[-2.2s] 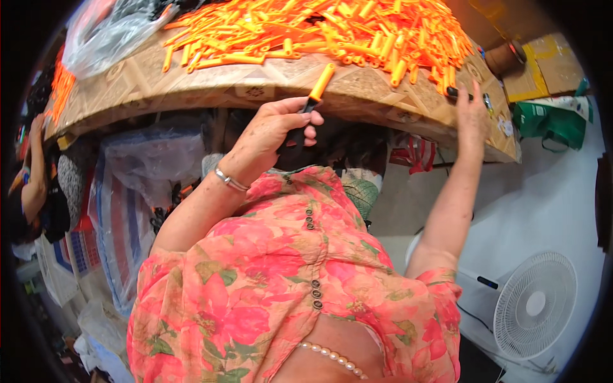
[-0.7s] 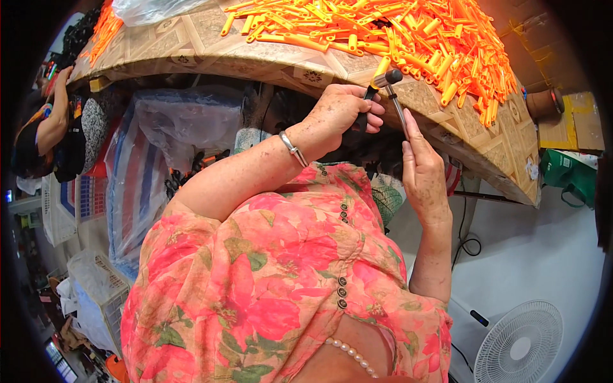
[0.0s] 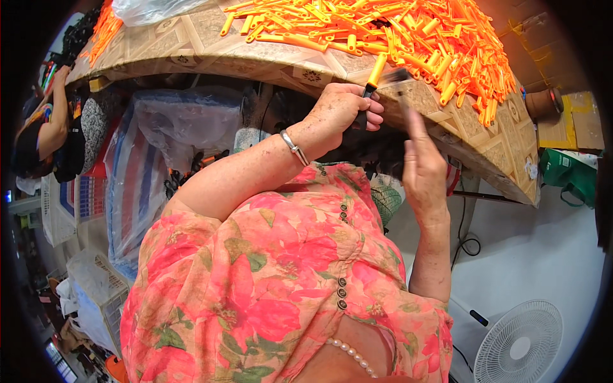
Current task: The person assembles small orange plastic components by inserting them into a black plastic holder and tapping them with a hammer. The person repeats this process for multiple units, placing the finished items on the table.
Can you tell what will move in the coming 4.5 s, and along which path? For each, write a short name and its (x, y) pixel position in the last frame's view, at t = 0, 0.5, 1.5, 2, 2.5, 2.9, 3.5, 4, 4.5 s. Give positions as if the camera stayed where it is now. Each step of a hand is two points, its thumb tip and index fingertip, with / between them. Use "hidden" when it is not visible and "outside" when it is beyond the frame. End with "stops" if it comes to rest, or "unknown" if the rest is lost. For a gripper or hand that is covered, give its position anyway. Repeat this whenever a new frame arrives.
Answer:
small hammer with black grip: (407, 116) (402, 117) (400, 117) (413, 117) (418, 133) (397, 114) (443, 116) (515, 153) (508, 146)
black utensil with orange handle: (368, 92) (368, 89) (366, 88) (367, 88) (368, 100) (363, 95) (349, 95) (259, 92) hidden
left hand: (370, 100)/(378, 100) (371, 98)/(377, 99) (369, 97)/(376, 98) (368, 96)/(376, 98) (365, 99)/(378, 105) (362, 93)/(369, 99) (346, 93)/(357, 92) (254, 91)/(268, 85) (157, 161)/(161, 159)
right hand: (410, 143)/(413, 109) (405, 144)/(409, 110) (408, 141)/(412, 108) (412, 140)/(419, 110) (412, 156)/(420, 127) (403, 142)/(404, 107) (435, 133)/(450, 107) (508, 146)/(521, 144) (501, 139)/(510, 137)

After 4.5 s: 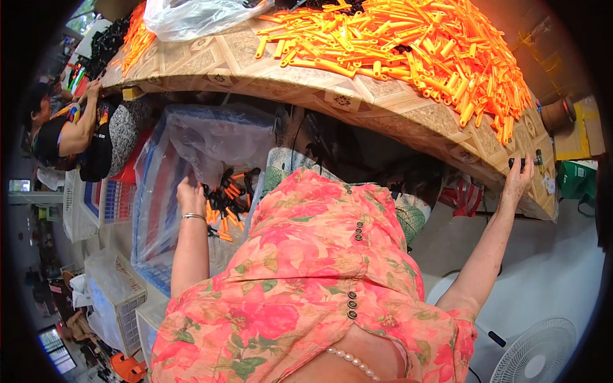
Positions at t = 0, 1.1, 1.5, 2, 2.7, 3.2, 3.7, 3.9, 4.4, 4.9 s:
orange plastic handle: hidden hidden (344, 65) (331, 51) (387, 108) (440, 127) (445, 152) stops
left hand: (188, 175)/(192, 172) (327, 62)/(334, 56) (345, 69)/(347, 64) (340, 57)/(340, 52) (391, 109)/(391, 87) (366, 45)/(360, 23) (300, 7)/(296, 3) (299, 9)/(294, 5) outside/(305, 4) (368, 10)/(380, 9)
right hand: (518, 155)/(527, 152) (509, 153)/(524, 151) (476, 139)/(493, 124) (437, 119)/(442, 101) (403, 112)/(407, 96) (449, 118)/(439, 113) (454, 144)/(445, 138) (452, 145)/(444, 139) (449, 144)/(440, 138) (449, 142)/(439, 136)

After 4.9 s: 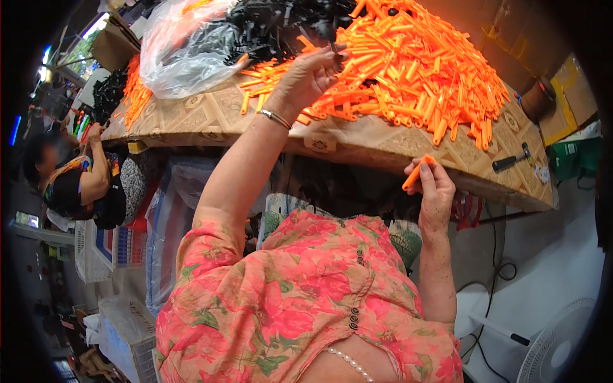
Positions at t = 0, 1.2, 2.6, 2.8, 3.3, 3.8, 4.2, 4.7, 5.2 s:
orange plastic handle: (417, 173) (417, 190) (409, 191) (409, 192) (416, 197) (416, 206) (410, 197) (407, 197) (411, 211)
black pasta server head: (334, 50) (374, 153) (371, 153) (370, 152) (369, 157) (374, 154) (373, 152) (368, 159) (362, 201)
left hand: (328, 54)/(340, 48) (393, 170)/(401, 163) (395, 173)/(401, 173) (396, 174)/(401, 173) (403, 190)/(406, 176) (400, 197)/(406, 183) (399, 197)/(404, 183) (395, 204)/(403, 186) (348, 211)/(377, 180)
right hand: (423, 162)/(413, 159) (411, 187)/(417, 175) (407, 194)/(408, 174) (407, 194)/(407, 175) (407, 192)/(411, 176) (402, 197)/(410, 200) (404, 195)/(408, 201) (403, 199)/(406, 206) (402, 210)/(412, 209)

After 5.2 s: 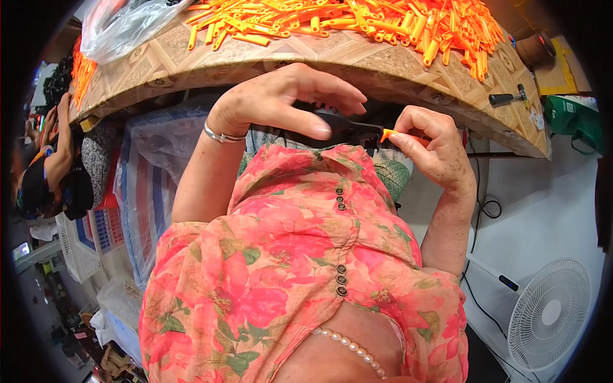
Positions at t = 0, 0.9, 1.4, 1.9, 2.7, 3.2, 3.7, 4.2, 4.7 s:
small hammer with black grip: (508, 98) (508, 98) (511, 102) (451, 88) (383, 78) (376, 76) (373, 84) (372, 81) (460, 75)
orange plastic handle: (404, 139) (356, 60) (346, 50) (346, 48) (345, 51) (341, 52) (341, 46) (338, 53) (345, 45)
black pasta server head: (343, 127) (335, 101) (333, 94) stops
left hand: (327, 139)/(361, 101) (346, 78)/(353, 93) (343, 65)/(351, 80) (343, 63)/(352, 79) (337, 71)/(348, 78) stops
right hand: (393, 137)/(405, 137) (359, 66)/(357, 57) (497, 94)/(503, 102) (451, 121)/(459, 93) (404, 119)/(397, 85) (401, 119)/(394, 84) (397, 124)/(392, 89) (397, 121)/(389, 86) (455, 103)/(468, 78)

